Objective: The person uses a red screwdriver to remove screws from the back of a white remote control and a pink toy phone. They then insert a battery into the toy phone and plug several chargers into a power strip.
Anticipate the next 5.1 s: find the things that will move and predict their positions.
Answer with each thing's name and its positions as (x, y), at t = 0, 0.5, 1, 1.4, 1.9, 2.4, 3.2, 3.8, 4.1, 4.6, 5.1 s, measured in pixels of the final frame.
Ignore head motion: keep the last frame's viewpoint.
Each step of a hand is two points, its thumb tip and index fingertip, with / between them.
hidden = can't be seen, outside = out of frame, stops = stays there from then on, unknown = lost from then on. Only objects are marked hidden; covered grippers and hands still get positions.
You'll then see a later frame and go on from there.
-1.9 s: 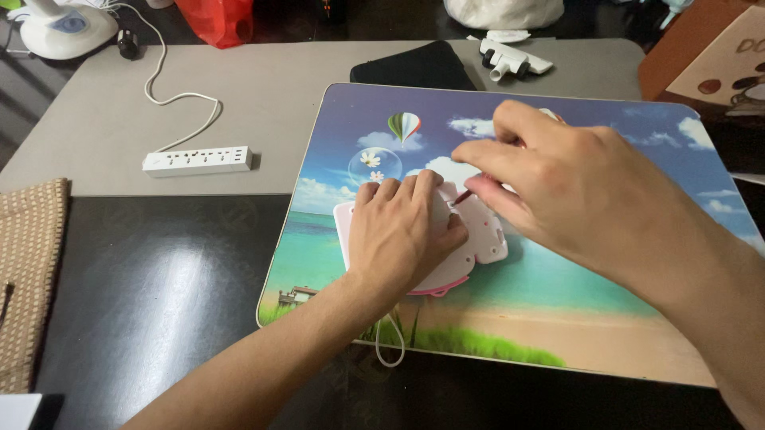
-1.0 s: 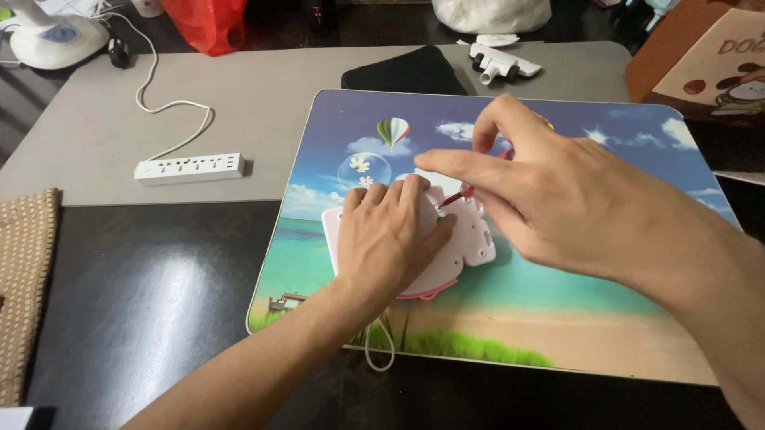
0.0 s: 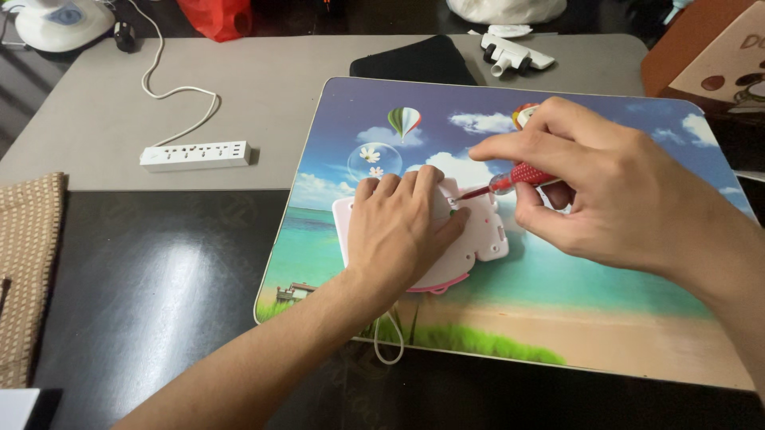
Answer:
red screwdriver: (502, 183) (501, 182) (499, 182) (504, 179) (511, 174) (529, 187) (483, 170) (484, 171) (486, 175) (485, 182) (489, 182)
right hand: (520, 191)/(479, 159) (520, 188)/(480, 152) (516, 185)/(490, 148) (521, 179)/(505, 153) (531, 176)/(523, 146) (496, 228)/(470, 197) (465, 187)/(448, 128) (481, 186)/(468, 105) (485, 192)/(465, 115) (484, 196)/(446, 146) (494, 191)/(454, 157)

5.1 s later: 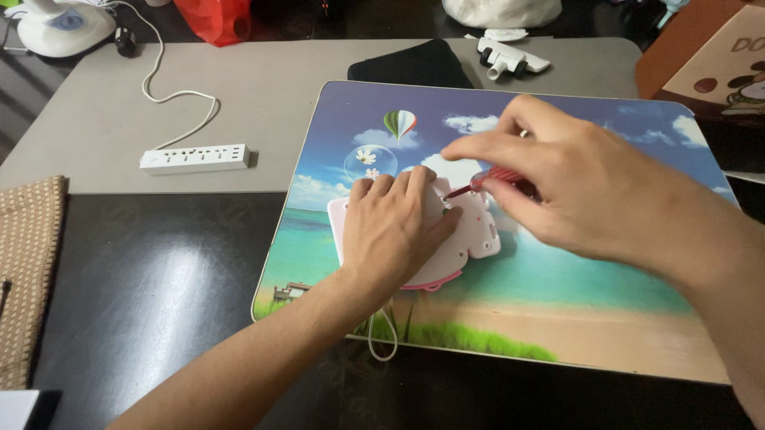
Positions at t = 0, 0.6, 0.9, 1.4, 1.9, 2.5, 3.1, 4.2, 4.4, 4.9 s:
red screwdriver: (482, 182) (492, 183) (490, 186) (480, 198) (489, 177) (494, 173) (476, 169) (495, 190) (515, 161) (471, 204)
left hand: (456, 212)/(426, 183) (457, 211)/(429, 181) (457, 212)/(427, 180) (458, 211)/(426, 183) (458, 212)/(428, 183) (458, 214)/(428, 185) (459, 216)/(429, 185) (456, 216)/(428, 185) (452, 198)/(430, 153) (380, 238)/(347, 224)
right hand: (487, 190)/(448, 157) (508, 194)/(474, 165) (505, 197)/(471, 171) (481, 226)/(471, 194) (495, 190)/(498, 155) (483, 186)/(493, 150) (473, 179)/(462, 112) (502, 207)/(510, 175) (546, 158)/(538, 147) (491, 225)/(489, 232)

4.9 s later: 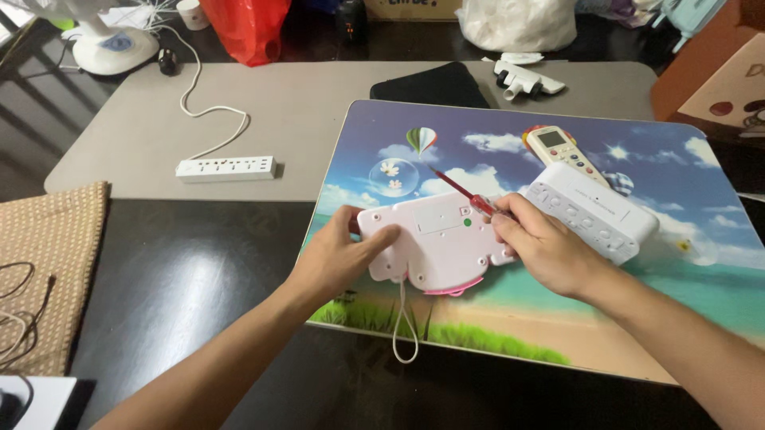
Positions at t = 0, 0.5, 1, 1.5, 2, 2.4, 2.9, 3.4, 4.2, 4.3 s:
red screwdriver: (477, 202) (483, 196) (558, 93) (568, 145) (514, 180) (522, 170) (499, 191) (508, 183) (481, 195) (480, 195)
pink toy phone with keypad: (435, 240) (425, 213) (503, 148) (476, 167) (437, 181) (425, 164) (425, 164) (435, 175) (435, 180) (435, 181)
white corded toy scanner: hidden hidden (467, 242) (467, 242) (417, 213) (464, 179) (468, 201) (484, 192) stops
left hand: (393, 229)/(364, 219) (387, 182)/(379, 178) (477, 178)/(486, 152) (450, 257)/(439, 215) (424, 211)/(399, 187) (490, 191)/(463, 164) (452, 201)/(468, 184) (399, 193)/(374, 155) (395, 196)/(367, 156) (395, 197)/(367, 157)
right hand: (494, 221)/(493, 228) (479, 213)/(471, 226) (494, 181)/(496, 162) (500, 188)/(511, 160) (493, 198)/(505, 211) (506, 189)/(509, 199) (488, 212)/(498, 186) (490, 198)/(498, 179) (477, 209)/(483, 168) (478, 210)/(484, 169)

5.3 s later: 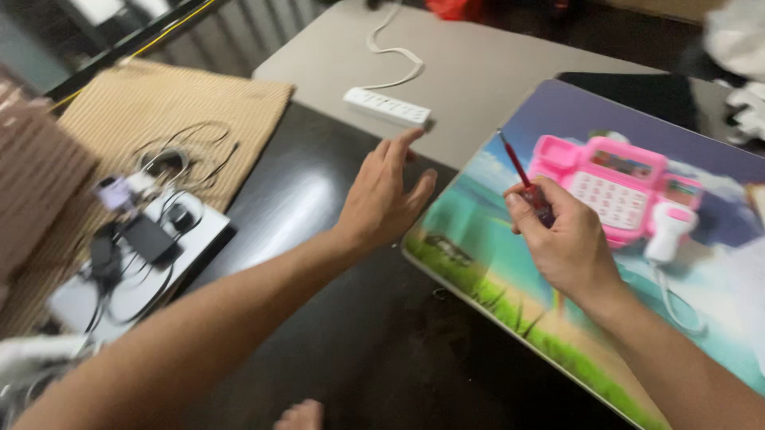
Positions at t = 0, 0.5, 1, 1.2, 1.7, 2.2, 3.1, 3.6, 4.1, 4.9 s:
red screwdriver: (530, 191) (365, 179) (172, 199) (134, 207) (153, 211) (168, 209) (180, 206) (195, 204) (186, 204) (209, 208)
white charger with black cable: hidden (82, 177) (82, 177) (82, 177) (82, 177) (82, 177) (82, 177) (82, 177) (99, 181) (64, 129)
left hand: (431, 177)/(418, 131) (204, 206)/(175, 168) (43, 273)/(8, 262) (43, 284)/(16, 278) (49, 268)/(31, 255) (60, 271)/(32, 279) (114, 230)/(83, 229) (107, 215)/(99, 206) (101, 190)/(95, 191) (73, 127)/(66, 131)
right hand: (513, 202)/(514, 203) (319, 198)/(323, 199) (101, 217)/(117, 224) (65, 223)/(86, 227) (116, 215)/(131, 215) (135, 204)/(146, 203) (146, 204)/(158, 200) (171, 205)/(180, 200) (164, 207)/(158, 197) (157, 151)/(160, 149)

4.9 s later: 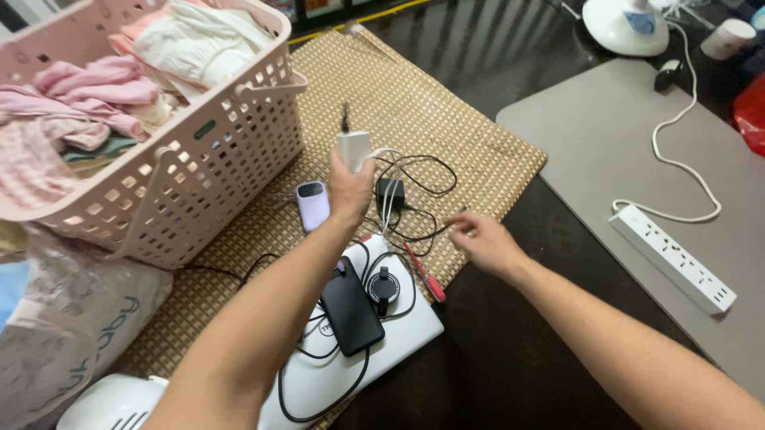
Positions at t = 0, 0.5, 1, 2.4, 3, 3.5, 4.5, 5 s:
white charger with black cable: (354, 149) (458, 171) (628, 120) (738, 281) (738, 299) (713, 284) stops
white USB cable: (388, 215) (388, 215) (388, 215) (388, 215) (388, 215) (388, 215) (481, 284) (483, 249)
left hand: (370, 157)/(349, 147) (469, 196)/(458, 159) (515, 239)/(479, 174) (745, 281)/(723, 297) (714, 295)/(702, 306) (688, 315)/(691, 309) (402, 228)/(397, 220) (395, 211)/(360, 185)
right hand: (452, 234)/(445, 223) (450, 179)/(446, 175) (706, 100)/(644, 103) outside outside (745, 333)/(743, 336) (453, 282)/(451, 267) (474, 281)/(471, 273)

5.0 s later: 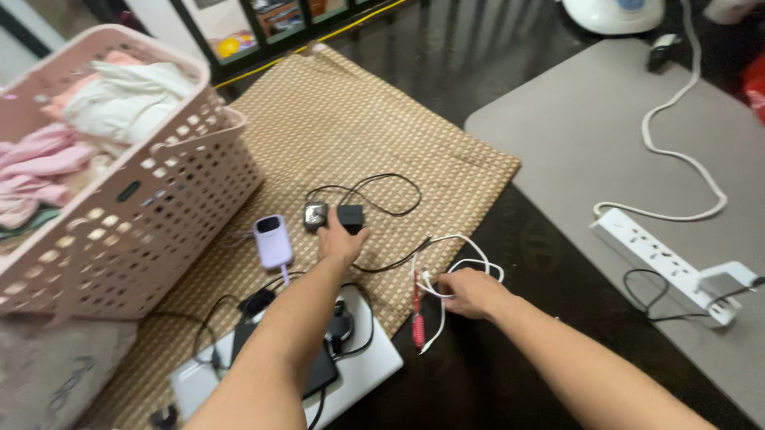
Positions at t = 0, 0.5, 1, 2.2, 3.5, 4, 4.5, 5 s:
black charger with cable: (350, 217) (394, 222) (498, 201) (725, 238) (701, 220) (689, 225) (692, 228) (685, 226)
white USB cable: (460, 265) (505, 234) stops
left hand: (365, 233)/(328, 208) (388, 211)/(383, 203) (485, 193)/(482, 180) (520, 375)/(512, 371) (657, 233)/(671, 205) (650, 227)/(655, 220) (641, 242)/(639, 235) (645, 237)/(638, 257)
right hand: (449, 303)/(446, 294) (443, 262)/(448, 222) (489, 211)/(504, 186) (732, 235)/(726, 245) (695, 217)/(730, 204) (686, 236)/(712, 204) (699, 240)/(727, 210) (678, 241)/(707, 208)

